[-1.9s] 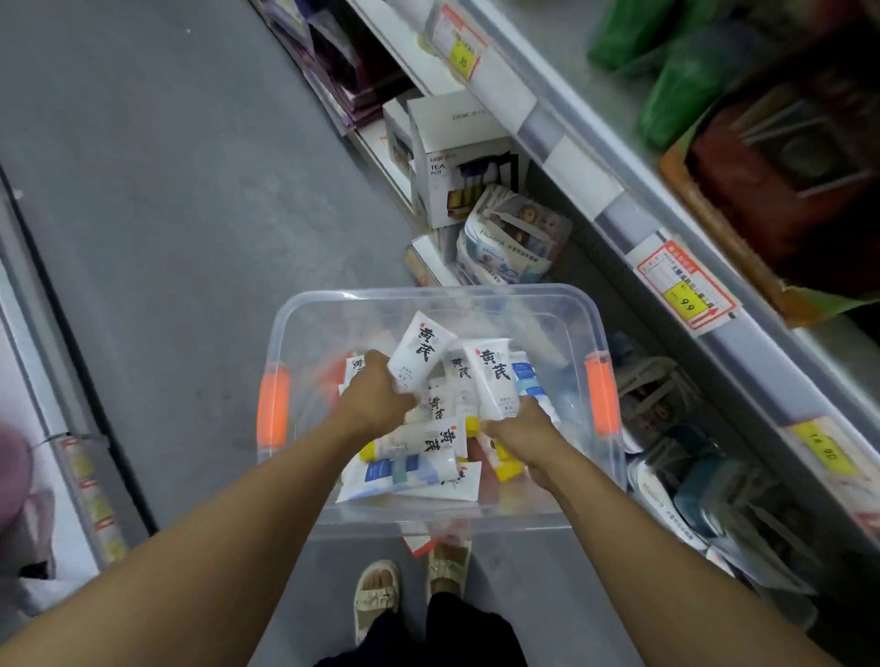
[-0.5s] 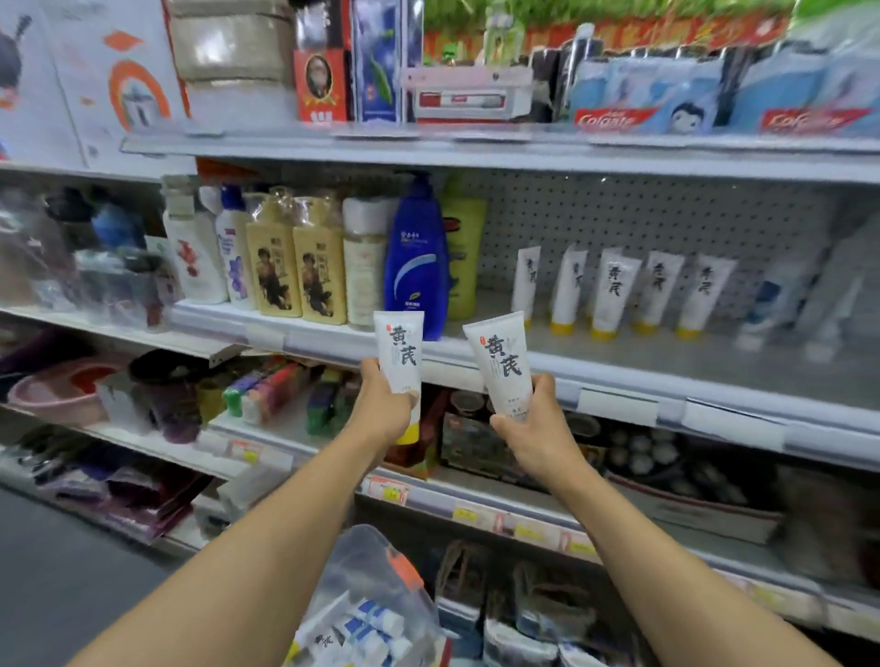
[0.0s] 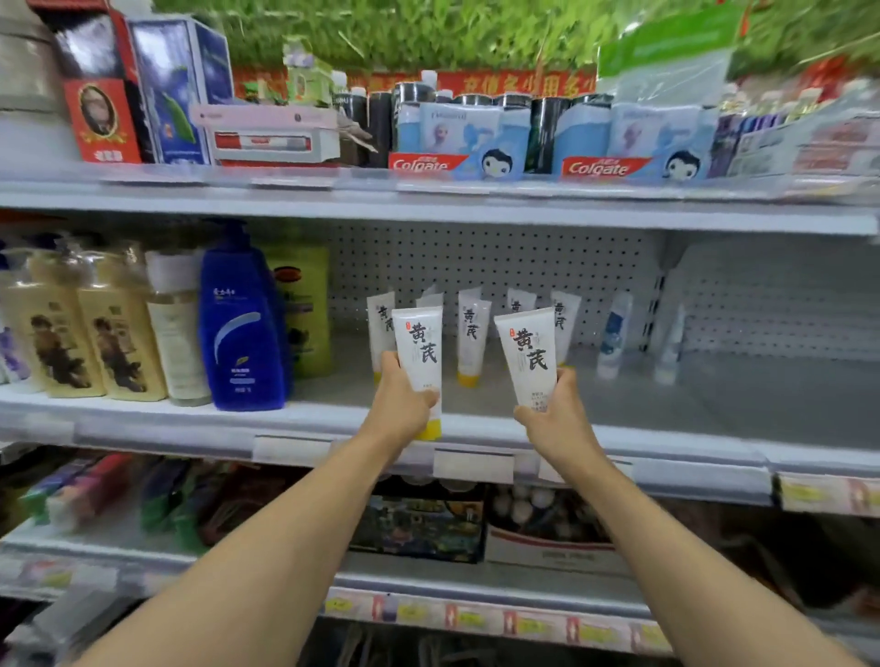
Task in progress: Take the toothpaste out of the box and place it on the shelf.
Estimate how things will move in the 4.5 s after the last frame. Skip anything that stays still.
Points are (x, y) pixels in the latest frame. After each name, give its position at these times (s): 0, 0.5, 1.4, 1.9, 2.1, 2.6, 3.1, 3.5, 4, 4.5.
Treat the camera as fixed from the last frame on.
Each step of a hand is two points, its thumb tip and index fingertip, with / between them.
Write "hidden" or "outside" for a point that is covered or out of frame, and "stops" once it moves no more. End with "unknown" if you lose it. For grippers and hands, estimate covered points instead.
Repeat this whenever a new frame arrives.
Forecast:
white tube with yellow cap: (419, 363) (520, 326) (515, 334) stops
white tube with yellow cap: (531, 360) (576, 336) (551, 341) stops
left hand: (431, 388)/(413, 361) (531, 348)/(492, 310) (530, 360)/(494, 343) (476, 358)/(451, 350) (398, 369)/(371, 360) (73, 583)/(37, 571) outside outside outside outside
right hand: (519, 402)/(540, 370) (565, 368)/(578, 346) (546, 381)/(570, 366) (497, 415)/(522, 383) (424, 445)/(444, 402) (139, 660)/(180, 581) outside outside outside outside

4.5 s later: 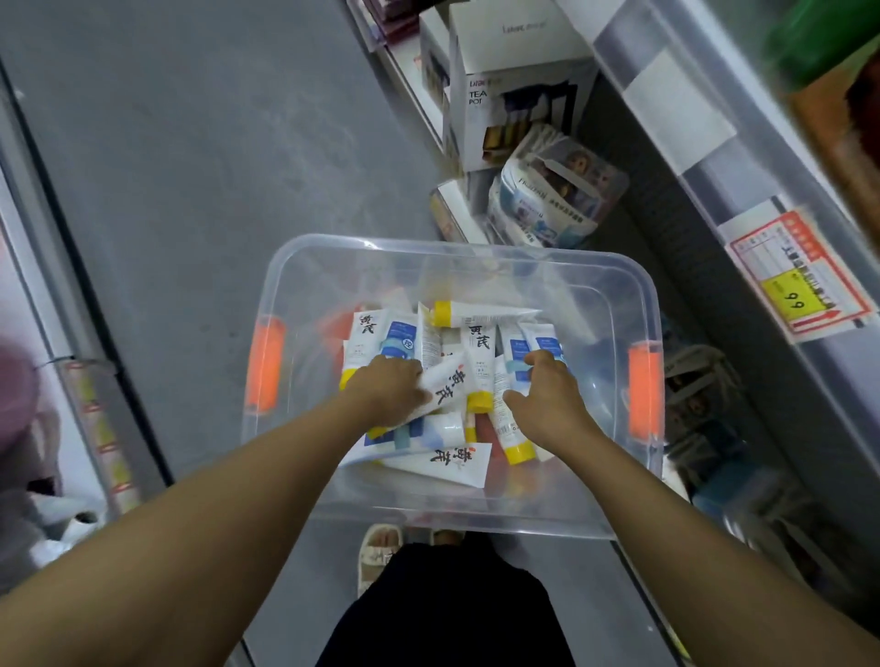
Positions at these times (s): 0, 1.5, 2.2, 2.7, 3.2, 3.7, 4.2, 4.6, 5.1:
white tube with yellow cap: (435, 389) (389, 346) (240, 123) hidden hidden hidden hidden hidden hidden
white tube with yellow cap: (477, 363) (473, 381) (812, 344) hidden hidden hidden hidden hidden hidden
left hand: (427, 387)/(413, 380) (380, 342)/(382, 337) (269, 163)/(263, 69) unknown
right hand: (507, 390)/(524, 360) (474, 380)/(473, 387) (673, 501)/(823, 347) unknown

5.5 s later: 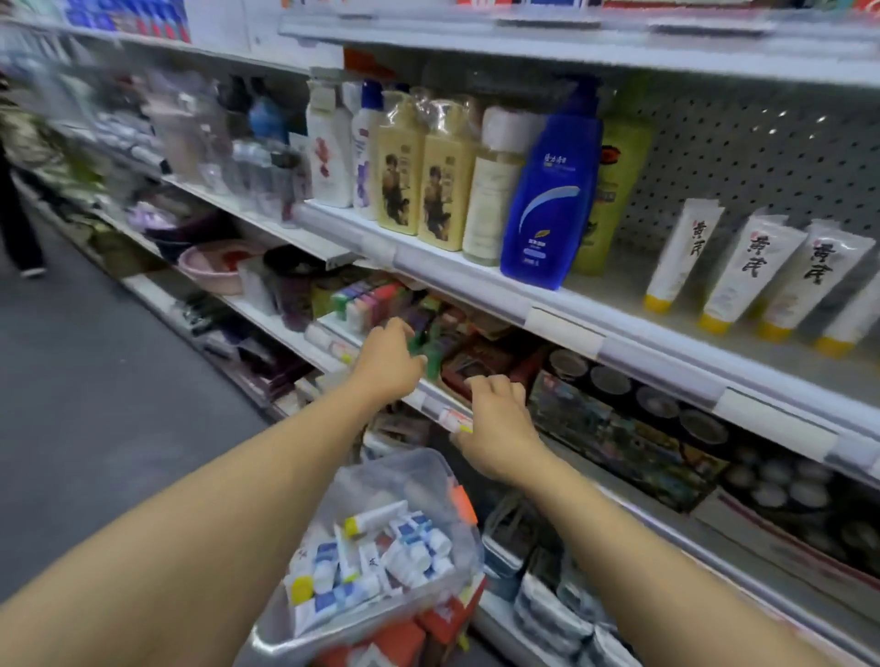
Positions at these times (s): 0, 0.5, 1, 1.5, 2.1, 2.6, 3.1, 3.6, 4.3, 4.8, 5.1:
white tube with yellow cap: (300, 576) (300, 576) (300, 576) (300, 576) (308, 574) (316, 558) (329, 548) (329, 544) (334, 451) (387, 331) (479, 295)
white tube with yellow cap: hidden hidden (372, 561) (372, 561) (372, 561) (368, 550) (384, 532) (380, 535) (416, 452) (493, 361) (586, 334)
left hand: (424, 353)/(407, 333) (311, 486)/(302, 466) (312, 531)/(298, 524) (311, 560)/(291, 570) (314, 574)/(291, 578) (312, 555)/(302, 557) (326, 545)/(317, 547) (325, 544)/(316, 545) (342, 473)/(330, 455) (400, 354)/(378, 332) (487, 327)/(465, 294)
right hand: (449, 426)/(468, 379) (381, 504)/(395, 461) (380, 517)/(385, 495) (378, 544)/(382, 522) (383, 560)/(388, 545) (362, 560)/(373, 558) (390, 512)/(386, 514) (375, 551)/(390, 535) (412, 477)/(421, 455) (480, 394)/(503, 367) (569, 365)/(598, 339)

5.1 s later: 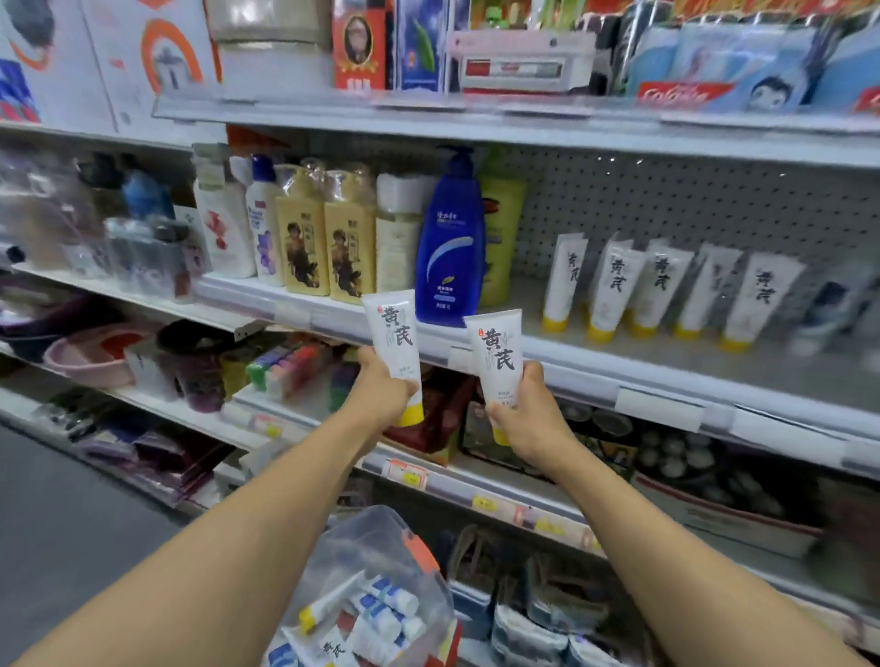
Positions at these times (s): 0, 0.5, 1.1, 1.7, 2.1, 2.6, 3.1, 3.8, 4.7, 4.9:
white tube with yellow cap: (397, 351) (574, 296) (668, 291) (660, 296) stops
white tube with yellow cap: (498, 367) (684, 324) (726, 307) (711, 307) (709, 314) stops
left hand: (410, 380)/(384, 353) (581, 326)/(561, 302) (672, 323)/(641, 304) (664, 327)/(631, 295) (685, 332)/(654, 325) (560, 346)/(524, 327) (333, 505)/(317, 502) (259, 651)/(239, 647) (329, 649)/(292, 654) (330, 647)/(283, 651)
right hand: (489, 400)/(509, 371) (668, 353)/(695, 331) (710, 330)/(731, 312) (689, 338)/(718, 323) (702, 377)/(721, 350) (593, 418)/(598, 378) (400, 532)/(409, 479) (335, 603)/(340, 568) (361, 612)/(362, 592) (362, 612)/(363, 592)

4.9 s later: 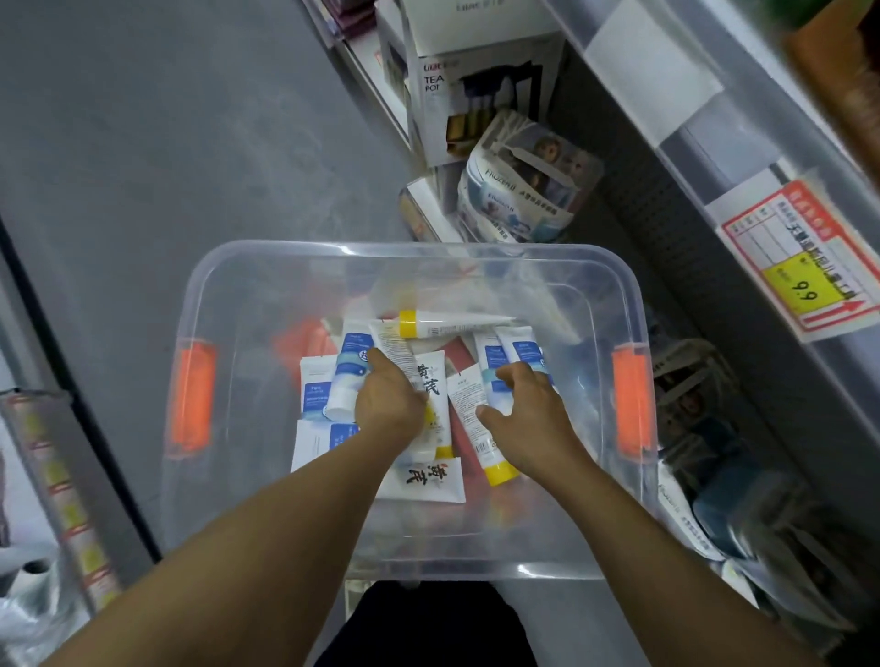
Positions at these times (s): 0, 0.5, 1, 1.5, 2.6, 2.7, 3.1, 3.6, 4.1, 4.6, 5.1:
white tube with yellow cap: (400, 363) (410, 374) (499, 375) (520, 381) (539, 414) (558, 432) hidden hidden hidden hidden hidden
white tube with yellow cap: (452, 323) (452, 323) (452, 323) (469, 336) (398, 336) (387, 317) hidden hidden hidden hidden hidden
left hand: (420, 388)/(363, 350) (403, 412)/(387, 369) (430, 437)/(442, 362) (440, 350)/(438, 311) (385, 364)/(375, 344) (353, 356)/(353, 331) unknown
right hand: (478, 400)/(495, 366) (466, 379)/(474, 373) (488, 377)/(498, 366) (513, 387)/(525, 370) (532, 426)/(552, 381) (545, 448)/(572, 385) unknown

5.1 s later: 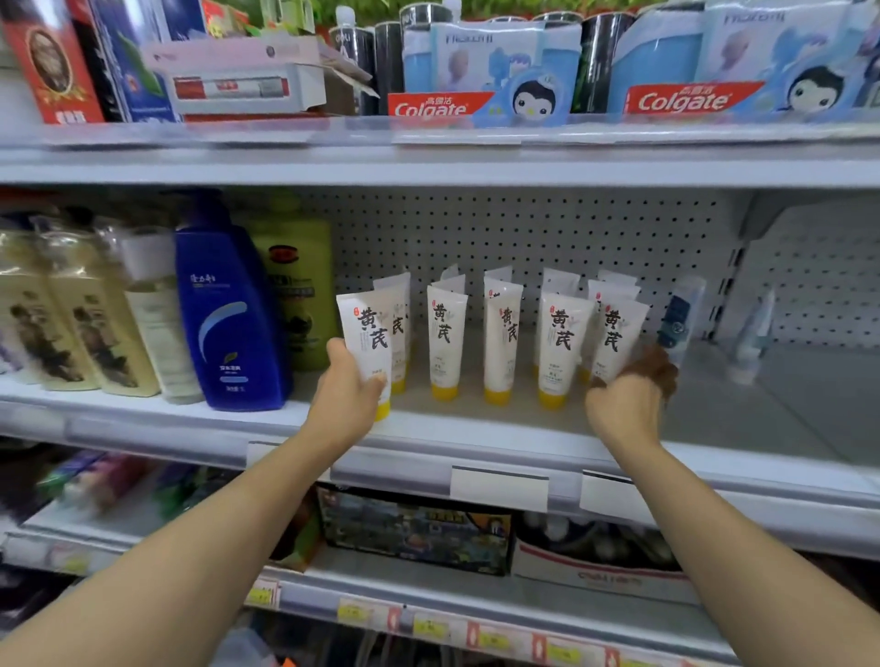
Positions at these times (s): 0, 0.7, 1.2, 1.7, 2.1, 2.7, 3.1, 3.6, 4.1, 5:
white and blue tube: outside outside outside outside outside outside outside outside outside (96, 663)
white and blue tube: outside outside outside outside outside outside outside outside outside (261, 592)
left hand: (376, 369)/(359, 353) (389, 377)/(367, 363) (296, 410)/(278, 381) outside outside outside outside outside outside outside
right hand: (601, 389)/(643, 352) (482, 419)/(509, 364) (354, 508)/(367, 436) outside/(127, 666) outside outside outside outside outside outside/(211, 627)

